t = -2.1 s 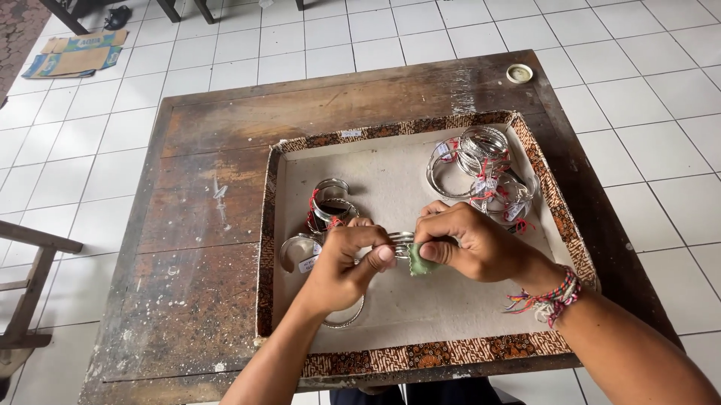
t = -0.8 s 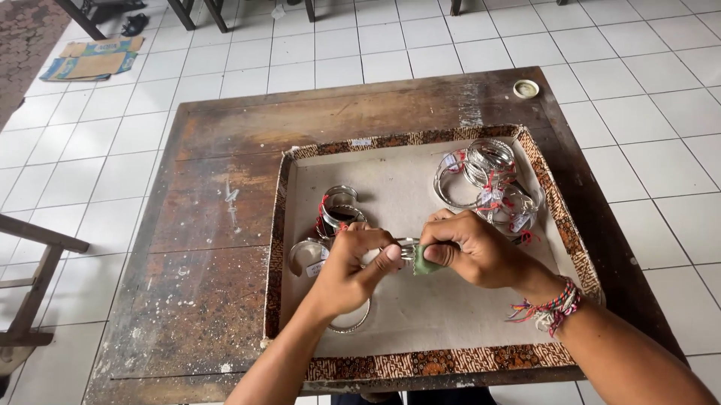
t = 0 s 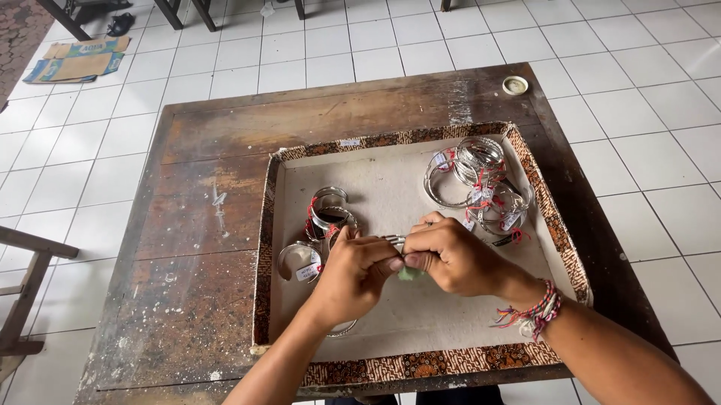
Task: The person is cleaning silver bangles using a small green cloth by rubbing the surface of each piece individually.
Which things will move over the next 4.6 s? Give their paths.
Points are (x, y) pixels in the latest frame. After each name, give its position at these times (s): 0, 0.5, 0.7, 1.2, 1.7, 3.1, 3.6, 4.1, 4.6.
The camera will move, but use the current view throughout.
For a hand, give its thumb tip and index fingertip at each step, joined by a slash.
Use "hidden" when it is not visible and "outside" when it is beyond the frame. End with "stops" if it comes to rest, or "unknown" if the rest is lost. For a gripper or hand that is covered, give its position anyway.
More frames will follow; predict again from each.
left hand: (402, 260)/(395, 276) (386, 262)/(381, 284) (394, 258)/(395, 278) (401, 263)/(391, 280) (389, 254)/(386, 270) (398, 255)/(392, 275) (399, 260)/(398, 273) (397, 257)/(390, 277) (383, 251)/(391, 267)

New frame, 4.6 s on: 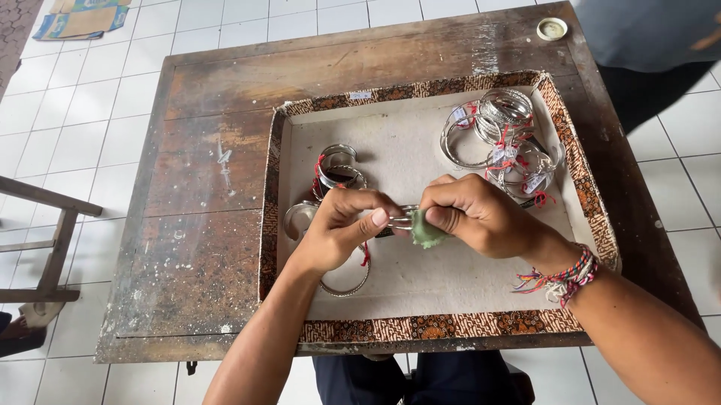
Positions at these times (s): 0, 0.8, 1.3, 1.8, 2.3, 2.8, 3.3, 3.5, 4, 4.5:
small green polishing cloth: (426, 230) (433, 225) (430, 219) (421, 204) (412, 187) (411, 194) (416, 188) (410, 186) (404, 192) (413, 188)
multi-strand silver bangle: (402, 218) (409, 215) (403, 211) (403, 202) (400, 197) (405, 201) (409, 202) (408, 205) stops
left hand: (393, 214)/(402, 231) (404, 223)/(401, 248) (390, 209)/(392, 236) (396, 208)/(406, 231) (387, 194)/(409, 208) (397, 209)/(409, 220) (406, 221)/(416, 233) (411, 220)/(421, 225) (416, 225)/(426, 239) (420, 231)/(429, 243)
right hand: (420, 212)/(444, 239) (427, 204)/(440, 234) (431, 199)/(432, 226) (420, 191)/(412, 205) (418, 186)/(404, 174) (421, 188)/(408, 186) (425, 178)/(415, 173) (423, 180)/(416, 177) (421, 181)/(406, 179) (425, 179)/(412, 172)

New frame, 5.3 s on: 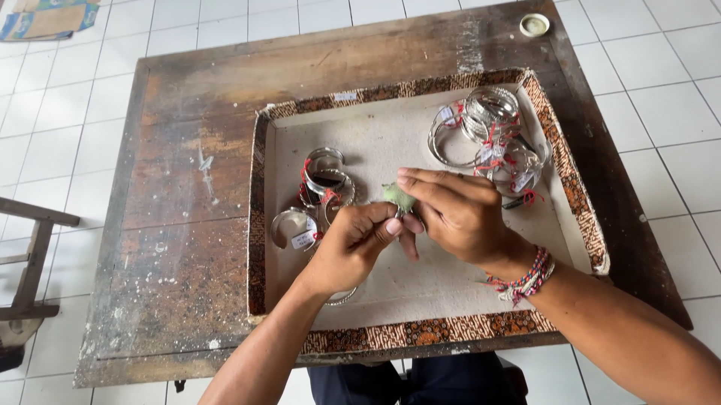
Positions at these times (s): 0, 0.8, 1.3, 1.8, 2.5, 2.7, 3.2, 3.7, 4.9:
small green polishing cloth: (398, 196) (410, 188) (413, 187) (413, 183) (429, 175) (425, 184) (522, 115) (566, 71) (447, 129)
multi-strand silver bangle: (402, 211) (408, 202) (407, 208) (410, 204) (388, 180) (391, 186) hidden hidden hidden
dark patterned silver cuff bangle: hidden hidden hidden hidden hidden hidden (331, 197) (299, 193) (388, 157)
left hand: (409, 216)/(413, 241) (413, 228)/(419, 242) (413, 227)/(417, 243) (411, 226)/(414, 242) (372, 199)/(388, 212) (369, 196)/(389, 211) (356, 180)/(356, 166) (317, 170)/(321, 160) (384, 155)/(395, 162)
right hand: (413, 183)/(396, 184) (412, 177)/(407, 168) (422, 175)/(409, 167) (419, 169)/(410, 170) (429, 160)/(409, 144) (406, 197)/(389, 154) (489, 120)/(490, 102) (539, 75)/(542, 59) (457, 115)/(447, 134)

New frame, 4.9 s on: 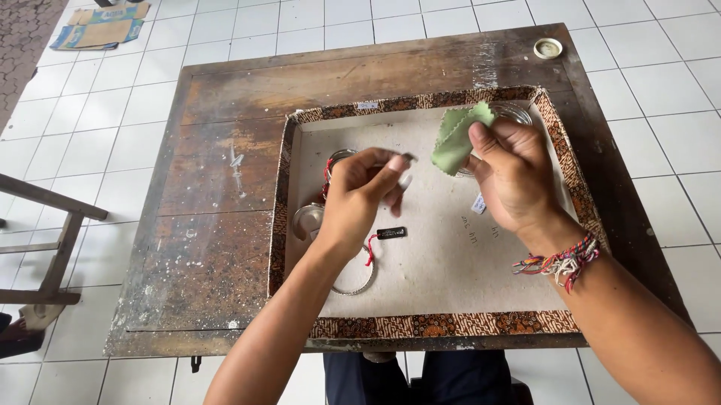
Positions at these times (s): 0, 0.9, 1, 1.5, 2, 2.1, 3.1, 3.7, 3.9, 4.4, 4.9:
small green polishing cloth: (458, 137) (467, 142) (468, 140) (427, 159) (438, 167) (438, 158) (440, 212) (450, 225) (445, 224) (433, 222) (446, 220)
dark patterned silver cuff bangle: (403, 161) (410, 164) (413, 168) (424, 176) (425, 178) (421, 176) (418, 199) (425, 216) (424, 216) (421, 206) (421, 204)
left hand: (400, 159)/(410, 167) (405, 178)/(412, 162) (408, 180)/(416, 165) (420, 186)/(427, 176) (419, 186)/(429, 175) (417, 183)/(426, 172) (420, 196)/(420, 196) (408, 215)/(405, 231) (413, 213)/(408, 230) (417, 202)/(417, 217) (399, 200)/(426, 213)
right hand: (469, 125)/(458, 142) (484, 123)/(475, 129) (488, 130)/(485, 133) (443, 154)/(426, 153) (434, 163)/(428, 157) (447, 149)/(435, 150) (435, 193)/(433, 211) (441, 212)/(446, 226) (438, 212)/(444, 225) (424, 201)/(429, 215) (446, 201)/(444, 214)

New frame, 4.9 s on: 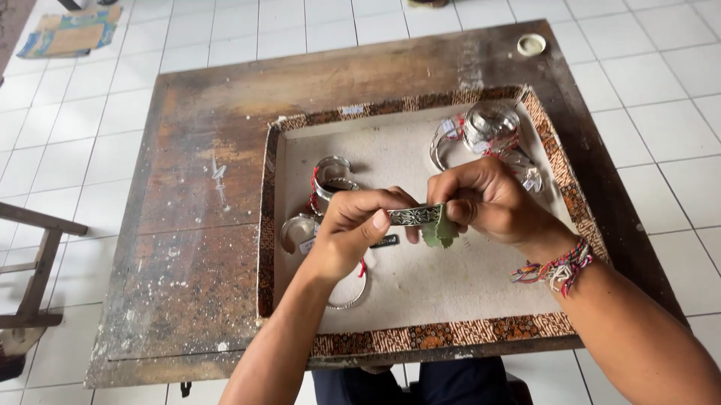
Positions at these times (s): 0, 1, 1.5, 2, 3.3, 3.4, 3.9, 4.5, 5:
small green polishing cloth: (439, 230) (429, 231) (443, 230) (429, 231) (416, 190) (417, 187) (424, 184) (413, 180) (422, 190)
dark patterned silver cuff bangle: (413, 216) (415, 207) (417, 223) (413, 211) (413, 201) (413, 200) (434, 193) (408, 192) (442, 202)
left hand: (390, 214)/(419, 224) (419, 226)/(411, 237) (397, 224)/(407, 243) (414, 221)/(410, 240) (422, 204)/(419, 227) (422, 206)/(423, 226) (439, 222)/(443, 234) (414, 197)/(422, 216) (443, 235)/(446, 243)
right hand: (439, 211)/(437, 223) (413, 216)/(424, 226) (433, 223)/(437, 226) (414, 218)/(419, 230) (422, 180)/(404, 180) (422, 182)/(406, 175) (419, 176)/(414, 166) (428, 188)/(411, 167) (424, 184)/(417, 169)

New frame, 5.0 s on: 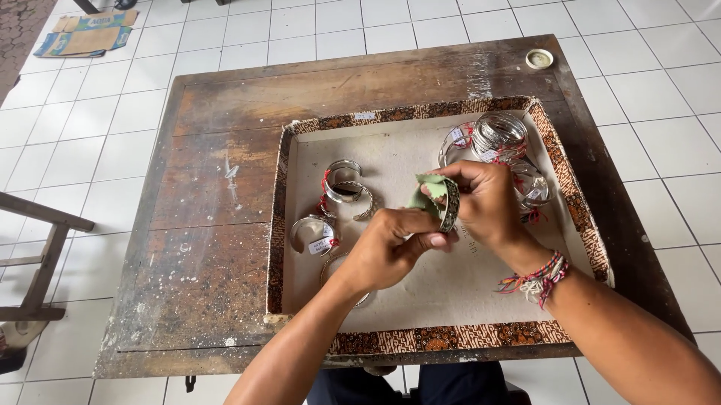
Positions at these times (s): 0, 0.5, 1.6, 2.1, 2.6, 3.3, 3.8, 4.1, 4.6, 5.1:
small green polishing cloth: (429, 194) (427, 184) (423, 181) (428, 190) (424, 185) (424, 185) (421, 188) (423, 181) (423, 190) (411, 190)
dark patterned silver cuff bangle: (449, 205) (427, 200) (430, 195) (446, 202) (431, 193) (437, 194) (429, 201) (439, 192) (437, 204) hidden
left hand: (450, 237)/(453, 245) (427, 205)/(435, 227) (426, 206)/(439, 218) (443, 226)/(443, 243) (427, 205)/(439, 229) (433, 211)/(442, 235) (430, 214)/(436, 236) (436, 214)/(441, 232) (438, 217)/(441, 239) (425, 199)/(435, 228)
right hand: (431, 188)/(426, 173) (436, 178)/(426, 177) (441, 179)/(425, 175) (438, 182)/(432, 174) (439, 178)/(427, 173) (444, 182)/(430, 176) (436, 186)/(423, 173) (426, 184)/(428, 183) (429, 186)/(420, 173) (429, 187)/(413, 190)

